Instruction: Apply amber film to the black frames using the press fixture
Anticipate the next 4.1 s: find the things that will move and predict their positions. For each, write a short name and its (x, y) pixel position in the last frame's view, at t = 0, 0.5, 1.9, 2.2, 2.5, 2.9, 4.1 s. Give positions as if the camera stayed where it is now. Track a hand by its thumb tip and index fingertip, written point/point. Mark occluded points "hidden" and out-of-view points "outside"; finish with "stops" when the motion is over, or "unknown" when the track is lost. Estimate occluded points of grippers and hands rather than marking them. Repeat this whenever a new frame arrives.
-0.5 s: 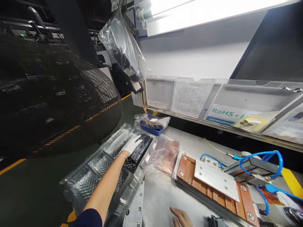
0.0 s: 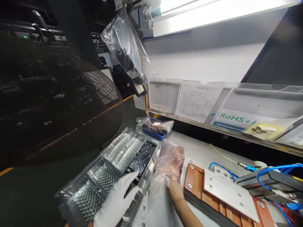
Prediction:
left hand: (136, 188)/(139, 174) (139, 206)/(144, 193) outside outside outside outside (176, 212)/(174, 202)
right hand: (170, 184)/(167, 179) (173, 181)/(168, 181) outside outside outside outside outside

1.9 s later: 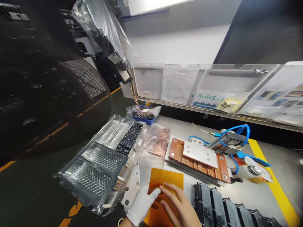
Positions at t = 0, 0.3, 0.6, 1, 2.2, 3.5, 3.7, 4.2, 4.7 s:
stack of amber film sheets: (164, 194) (177, 200) (179, 208) (183, 207) (156, 191) (154, 182) stops
amber film sheet: hidden hidden hidden hidden (258, 181) (210, 150) (213, 149) (207, 147) (206, 147)
left hand: (160, 189)/(161, 184) (177, 199)/(180, 197) (184, 203)/(183, 205) (191, 204)/(190, 207) (161, 174)/(161, 169) (192, 150)/(189, 154) (192, 148)/(188, 152) (187, 146)/(183, 148) (186, 146)/(180, 148)
right hand: (165, 200)/(161, 185) (174, 199)/(171, 187) (186, 196)/(182, 195) (194, 196)/(189, 195) (257, 184)/(248, 183) (224, 161)/(215, 166) (224, 160)/(221, 169) (216, 154)/(221, 162) unknown

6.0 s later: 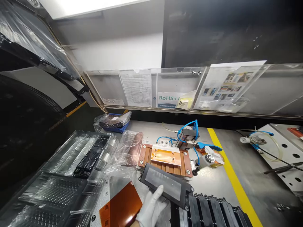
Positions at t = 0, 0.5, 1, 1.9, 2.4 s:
black plastic frame: (165, 185) (166, 161) (166, 155) (166, 155) (168, 189)
left hand: (162, 186)/(162, 178) (161, 170)/(162, 168) (164, 166)/(166, 162) (153, 154)/(152, 152) (141, 174)/(143, 173)

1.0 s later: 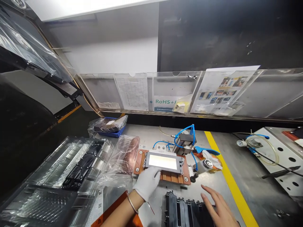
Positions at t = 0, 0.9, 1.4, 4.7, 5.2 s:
black plastic frame: (163, 162) (163, 162) (165, 201) (43, 204) (43, 204)
stack of amber film sheets: (117, 215) (117, 215) (117, 215) outside outside
left hand: (161, 175)/(163, 170) (150, 161)/(149, 158) (136, 185)/(138, 184) outside outside
right hand: (204, 197)/(201, 187) (181, 166)/(178, 166) (197, 212)/(189, 200) unknown

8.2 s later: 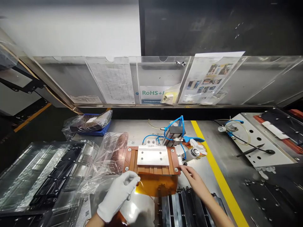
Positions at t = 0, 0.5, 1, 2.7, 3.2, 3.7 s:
black plastic frame: (165, 212) (165, 212) (165, 212) (152, 185) (153, 162) (153, 158)
amber film sheet: (157, 184) (155, 165) (154, 158) (153, 159) hidden hidden
left hand: (139, 177)/(138, 182) (140, 161)/(138, 165) (138, 155)/(135, 158) (151, 189)/(144, 178) (152, 176)/(151, 172) (152, 172)/(153, 167)
right hand: (182, 167)/(178, 167) (174, 161)/(174, 169) (167, 153)/(171, 161) unknown

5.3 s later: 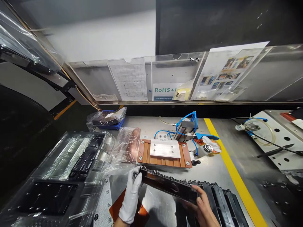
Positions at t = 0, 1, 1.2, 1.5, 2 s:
black plastic frame: (168, 187) (165, 183) (165, 183) (166, 187) (158, 191)
right hand: (198, 193)/(190, 185) (181, 196)/(177, 183) (183, 198)/(179, 185) (185, 199)/(180, 187) (178, 197)/(173, 190)

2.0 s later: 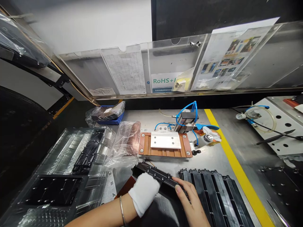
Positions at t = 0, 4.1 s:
black plastic frame: (160, 180) (66, 157)
stack of amber film sheets: (127, 191) (132, 204)
right hand: (179, 185)/(174, 178) (146, 208)/(141, 197)

